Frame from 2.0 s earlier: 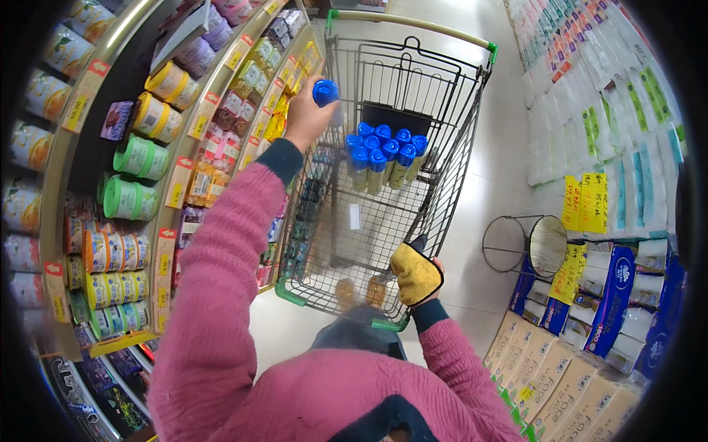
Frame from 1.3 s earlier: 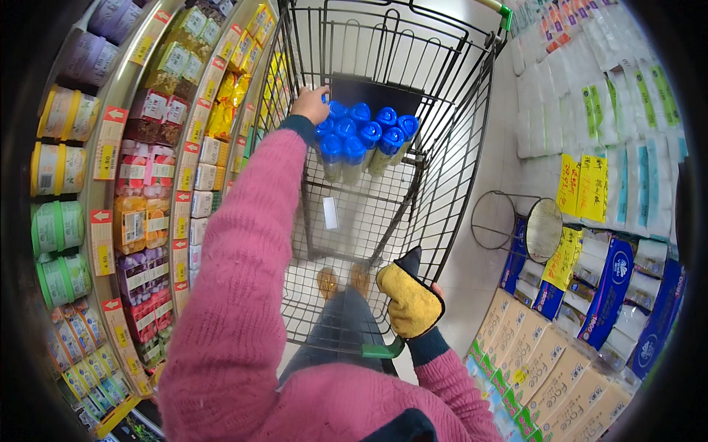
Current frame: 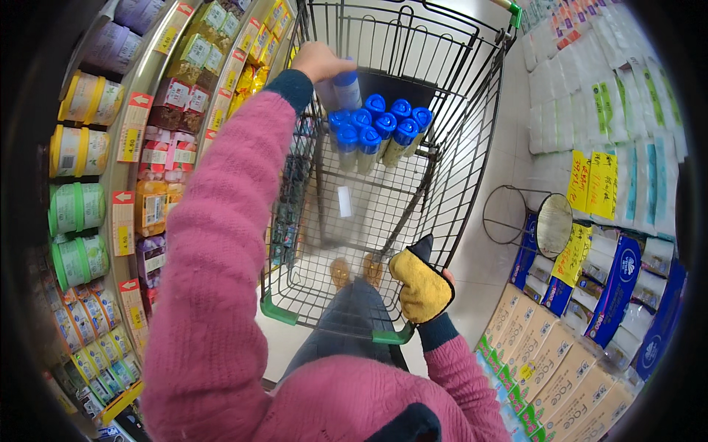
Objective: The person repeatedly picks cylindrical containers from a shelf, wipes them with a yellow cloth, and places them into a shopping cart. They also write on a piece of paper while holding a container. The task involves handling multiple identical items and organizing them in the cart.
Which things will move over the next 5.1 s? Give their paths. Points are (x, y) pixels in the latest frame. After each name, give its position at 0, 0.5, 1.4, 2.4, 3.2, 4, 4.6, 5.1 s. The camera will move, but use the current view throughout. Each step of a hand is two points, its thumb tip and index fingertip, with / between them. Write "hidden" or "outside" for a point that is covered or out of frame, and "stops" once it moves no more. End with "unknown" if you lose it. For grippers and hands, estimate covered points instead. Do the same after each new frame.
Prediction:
pair of white spray cans with blue caps: (341, 91) (332, 56) outside (572, 333) hidden hidden hidden hidden
yellow and grey cloth: (420, 283) (418, 273) (478, 413) (564, 368) (628, 289) (599, 262) (648, 279) hidden
left hand: (353, 65)/(329, 64) (342, 17)/(312, 22) outside (613, 341)/(612, 314) unknown
right hand: (446, 269)/(415, 260) (443, 259)/(418, 251) outside/(503, 429) (593, 358)/(585, 343) (637, 287)/(640, 283) (606, 273)/(605, 269) (609, 278)/(606, 276) unknown

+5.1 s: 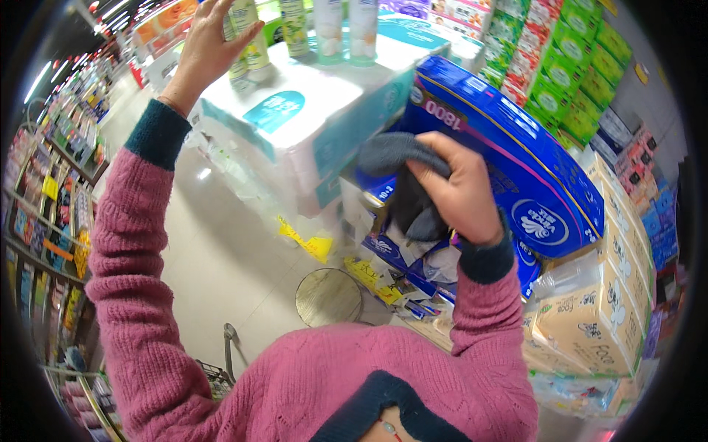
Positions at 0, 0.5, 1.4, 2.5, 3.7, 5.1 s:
yellow and grey cloth: (405, 180) (373, 171) (355, 181) hidden hidden hidden
yellow spray can with blue cap: (294, 25) (294, 25) (291, 8) (166, 333) (176, 410) (188, 411)
yellow spray can with blue cap: (253, 40) (253, 40) (241, 18) (176, 364) outside outside
yellow spray can with blue cap: (234, 57) (234, 57) (245, 26) (186, 378) outside outside
left hand: (256, 26)/outside (199, 85)/(178, 62) (251, 39)/(257, 22) (190, 380)/(185, 357) outside outside
right hand: (410, 165)/(403, 153) (385, 131)/(394, 113) (272, 9)/(285, 0) (160, 345)/(157, 331) (180, 418)/(170, 408) (189, 407)/(178, 405)

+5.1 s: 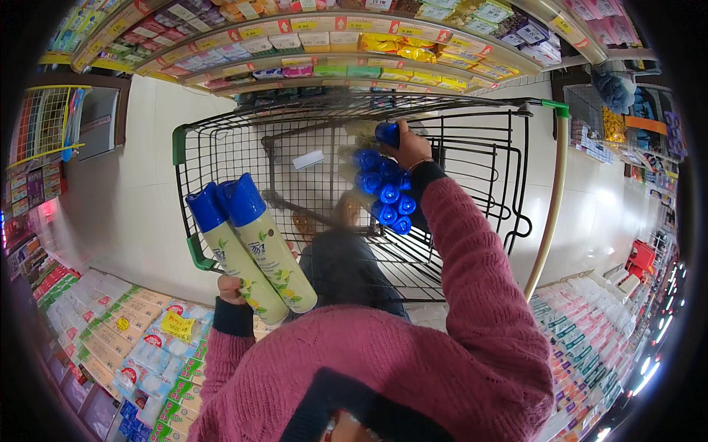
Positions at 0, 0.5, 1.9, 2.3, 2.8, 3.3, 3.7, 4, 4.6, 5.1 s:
yellow spray can with blue cap: (378, 134) (394, 133) (412, 132) stops
yellow spray can with blue cap: (269, 244) (275, 231) (368, 138) hidden hidden hidden hidden hidden hidden hidden
yellow spray can with blue cap: (236, 255) (240, 240) (322, 160) (361, 124) (369, 129) stops
left hand: (236, 283)/(272, 233) (242, 269)/(282, 221) (325, 180)/(316, 153) (351, 151)/(340, 118) (312, 199)/(305, 185) (280, 225)/(279, 220) (192, 219)/(198, 230) (182, 229)/(180, 231) (213, 190)/(218, 183) outside
right hand: (381, 146)/(398, 122) (389, 140)/(416, 131) (368, 136)/(381, 109) (359, 136)/(363, 108) (381, 137)/(391, 120) (371, 179)/(375, 175) (307, 167)/(304, 181) (348, 104)/(346, 112) unknown

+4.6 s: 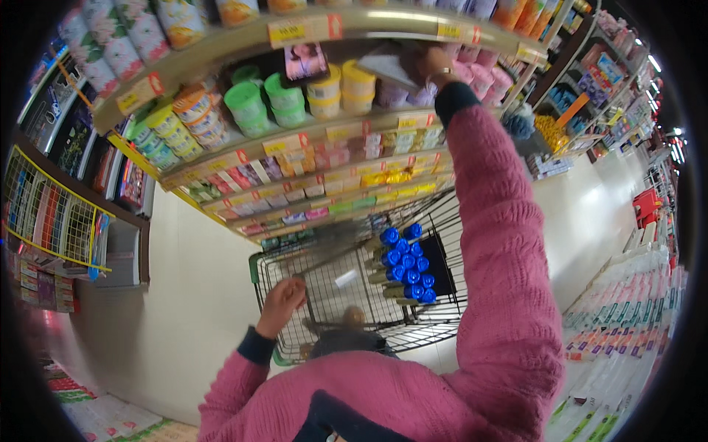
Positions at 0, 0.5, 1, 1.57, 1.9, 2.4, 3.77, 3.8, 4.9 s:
yellow spray can with blue cap: (383, 240) (383, 240) (382, 239) (390, 245) (417, 255) (438, 311) outside outside outside
white paper notepad: (391, 66) hidden hidden (402, 77) (413, 82) (422, 63) hidden hidden hidden
pen with black grip: hidden (483, 136) (475, 182) (463, 231) (455, 257) (481, 317) outside outside outside
left hand: (300, 289)/(302, 285) (386, 121)/(394, 123) (395, 79)/(408, 102) (401, 67)/(401, 67) (407, 88)/(407, 81) (407, 65)/(414, 65) (586, 418)/(586, 420) (589, 425)/(589, 428) unknown
right hand: (410, 52)/(415, 47) (463, 148)/(468, 147) (378, 243)/(389, 235) (389, 252)/(400, 235) (425, 270)/(441, 254) (451, 321)/(468, 306) outside outside outside

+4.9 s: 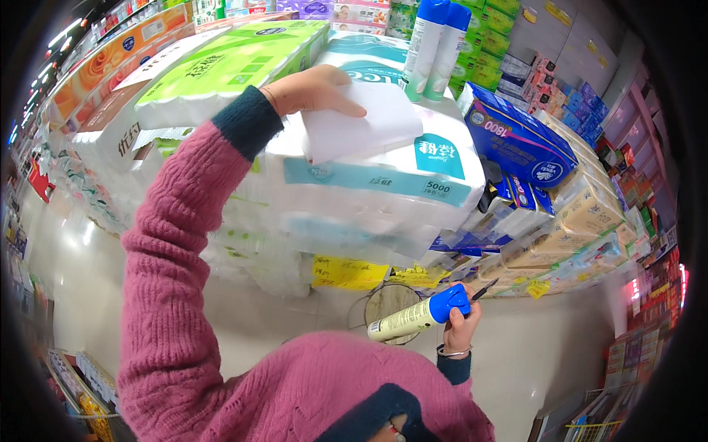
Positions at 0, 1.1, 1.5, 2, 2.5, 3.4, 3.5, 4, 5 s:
yellow spray can with blue cap: (419, 314) (425, 311) (424, 313) (430, 313) (426, 302) (431, 253) (418, 250) (374, 181) (335, 46)
white paper notepad: (363, 122) (368, 164) (350, 126) (375, 134) (380, 140) (332, 138) stops
pen with black grip: (482, 291) (487, 288) (486, 290) (496, 294) (501, 278) (530, 218) (525, 208) (506, 186) (398, 110)
left hand: (362, 117)/(348, 92) (310, 147)/(313, 135) (305, 68)/(307, 64) (330, 96)/(326, 96) (350, 156)/(349, 139) (339, 256)/(346, 202) (353, 291)/(362, 236) (334, 276)/(348, 223) (350, 89)/(339, 64)
right hand: (450, 309)/(457, 284) (458, 305)/(458, 282) (456, 307)/(462, 282) (471, 307)/(475, 283) (475, 295)/(477, 269) (528, 233)/(497, 199) (523, 225)/(489, 194) (498, 197)/(480, 176) (431, 72)/(357, 97)

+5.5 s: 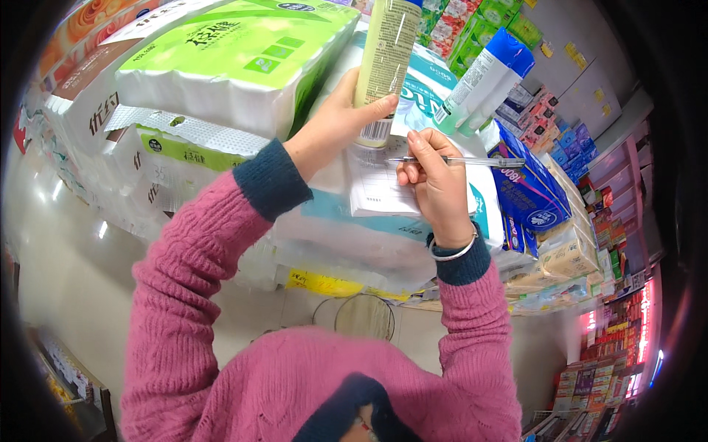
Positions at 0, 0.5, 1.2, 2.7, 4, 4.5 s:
yellow spray can with blue cap: (386, 64) (381, 71) (376, 75) (376, 80) stops
pen with black grip: (456, 161) (454, 157) (439, 156) stops
right hand: (415, 131)/(413, 149) (389, 142)/(398, 154) (370, 146)/(383, 165) (375, 151)/(386, 164) (378, 145)/(392, 164) (380, 145)/(393, 164)

